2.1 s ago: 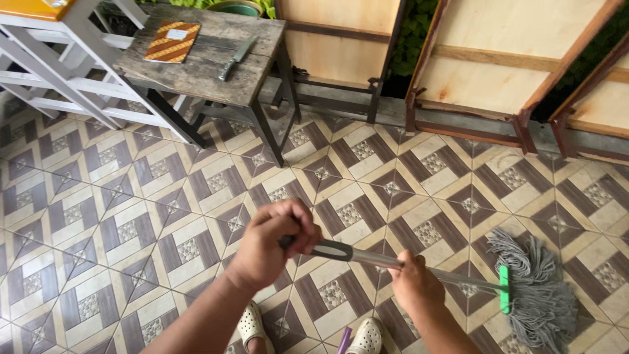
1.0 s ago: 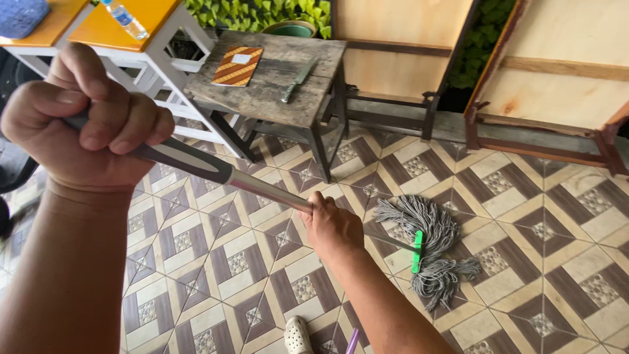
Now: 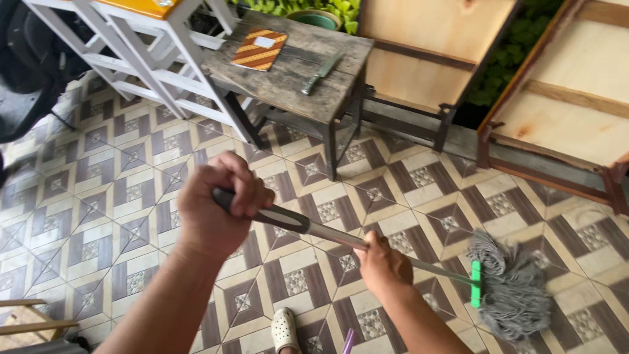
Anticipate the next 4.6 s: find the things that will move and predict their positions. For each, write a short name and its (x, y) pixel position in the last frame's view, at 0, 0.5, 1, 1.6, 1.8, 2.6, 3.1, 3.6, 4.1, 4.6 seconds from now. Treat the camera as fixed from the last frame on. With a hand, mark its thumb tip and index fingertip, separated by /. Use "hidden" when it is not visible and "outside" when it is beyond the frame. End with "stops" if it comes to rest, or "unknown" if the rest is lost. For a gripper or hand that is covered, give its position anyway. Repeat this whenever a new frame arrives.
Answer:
string mop with metal handle and green clamp: (393, 256) (109, 213) (161, 203) (49, 165) (33, 147) (23, 16) outside (54, 5) (115, 47) (191, 46)
small plastic water bottle with blue cap: outside outside outside outside outside outside outside outside (224, 50) (376, 128)
left hand: (221, 168)/(237, 177) outside outside outside outside outside outside outside (90, 5)/(97, 23) (210, 2)/(209, 26)
right hand: (362, 250)/(369, 252) (133, 224)/(150, 219) (172, 223)/(182, 214) (85, 196)/(94, 188) (64, 179)/(75, 170) (155, 21)/(168, 17) (161, 23)/(165, 12) (158, 20)/(150, 9) (229, 73)/(246, 46) (366, 134)/(382, 145)

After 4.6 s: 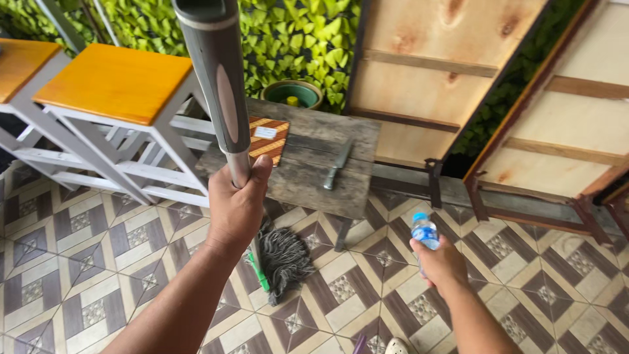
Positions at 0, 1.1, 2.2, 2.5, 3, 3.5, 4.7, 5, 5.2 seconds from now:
string mop with metal handle and green clamp: (246, 211) (535, 239) outside outside hidden hidden hidden hidden hidden
small plastic water bottle with blue cap: (426, 237) (628, 262) outside outside hidden hidden hidden hidden hidden
left hand: (265, 160)/(263, 184) (580, 175)/(548, 201) outside outside unknown
right hand: (409, 239)/(424, 245) (599, 267)/(622, 265) outside outside outside unknown

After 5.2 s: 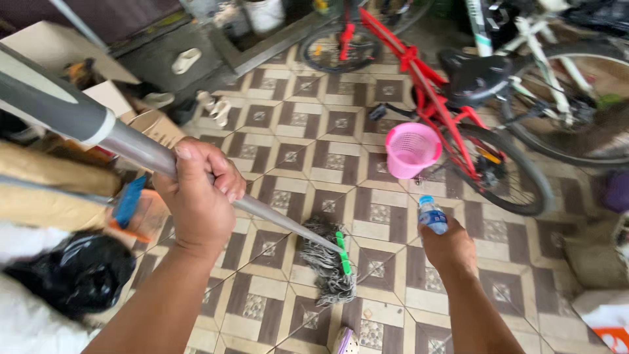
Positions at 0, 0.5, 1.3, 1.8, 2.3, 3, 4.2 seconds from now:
string mop with metal handle and green clamp: (267, 212) outside outside hidden hidden hidden hidden
small plastic water bottle with blue cap: (432, 217) (162, 255) outside outside hidden hidden hidden
left hand: (180, 143)/(214, 167) outside unknown
right hand: (421, 228)/(441, 218) (177, 267)/(180, 235) outside outside unknown

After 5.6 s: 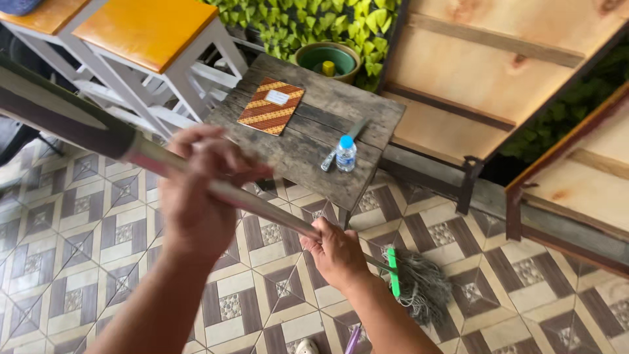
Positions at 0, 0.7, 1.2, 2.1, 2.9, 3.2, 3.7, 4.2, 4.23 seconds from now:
string mop with metal handle and green clamp: (300, 226) outside (348, 310) (276, 286) outside outside outside outside outside
left hand: (202, 155)/(215, 143) (441, 341)/(451, 337) outside outside outside outside outside outside outside
right hand: (304, 238)/(314, 227) outside (327, 285)/(335, 280) (280, 269)/(287, 271) outside (267, 319)/(280, 323) outside outside outside

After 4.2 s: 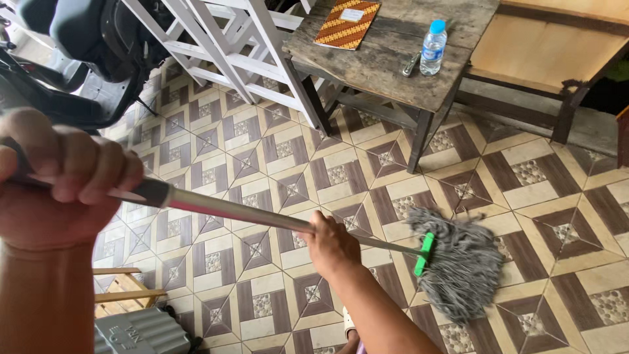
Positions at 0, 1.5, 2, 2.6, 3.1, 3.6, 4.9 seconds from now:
string mop with metal handle and green clamp: (314, 228) (550, 277) outside outside outside outside outside
left hand: (14, 143)/(60, 183) (400, 206)/(409, 206) outside unknown
right hand: (304, 228)/(318, 235) (496, 266)/(501, 276) outside outside outside outside (589, 139)/(595, 146)

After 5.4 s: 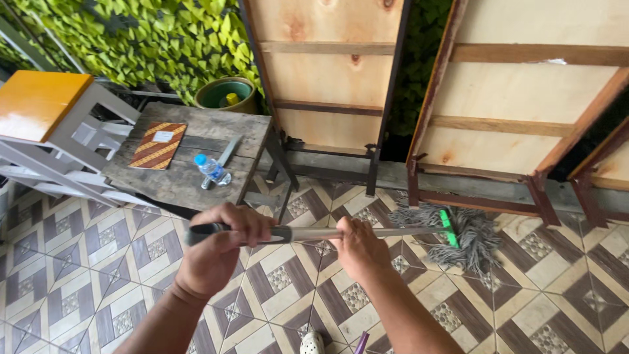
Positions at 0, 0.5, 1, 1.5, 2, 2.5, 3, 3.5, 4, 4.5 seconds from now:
string mop with metal handle and green clamp: (364, 233) (587, 234) outside (591, 224) (476, 209) outside outside (426, 195) (454, 207) outside
left hand: (236, 236)/(235, 238) (502, 236)/(502, 235) outside (521, 181)/(518, 198) (369, 141)/(375, 162) (555, 200)/(562, 212) (573, 179)/(582, 185) (299, 117)/(302, 129) (325, 127)/(333, 135) (625, 244)/outside
right hand: (334, 233)/(345, 235) (520, 244)/(525, 242) outside (509, 231)/(515, 228) (434, 211)/(442, 211) (586, 248)/(586, 252) (587, 238)/(592, 241) (384, 195)/(392, 196) (405, 209)/(415, 205) outside

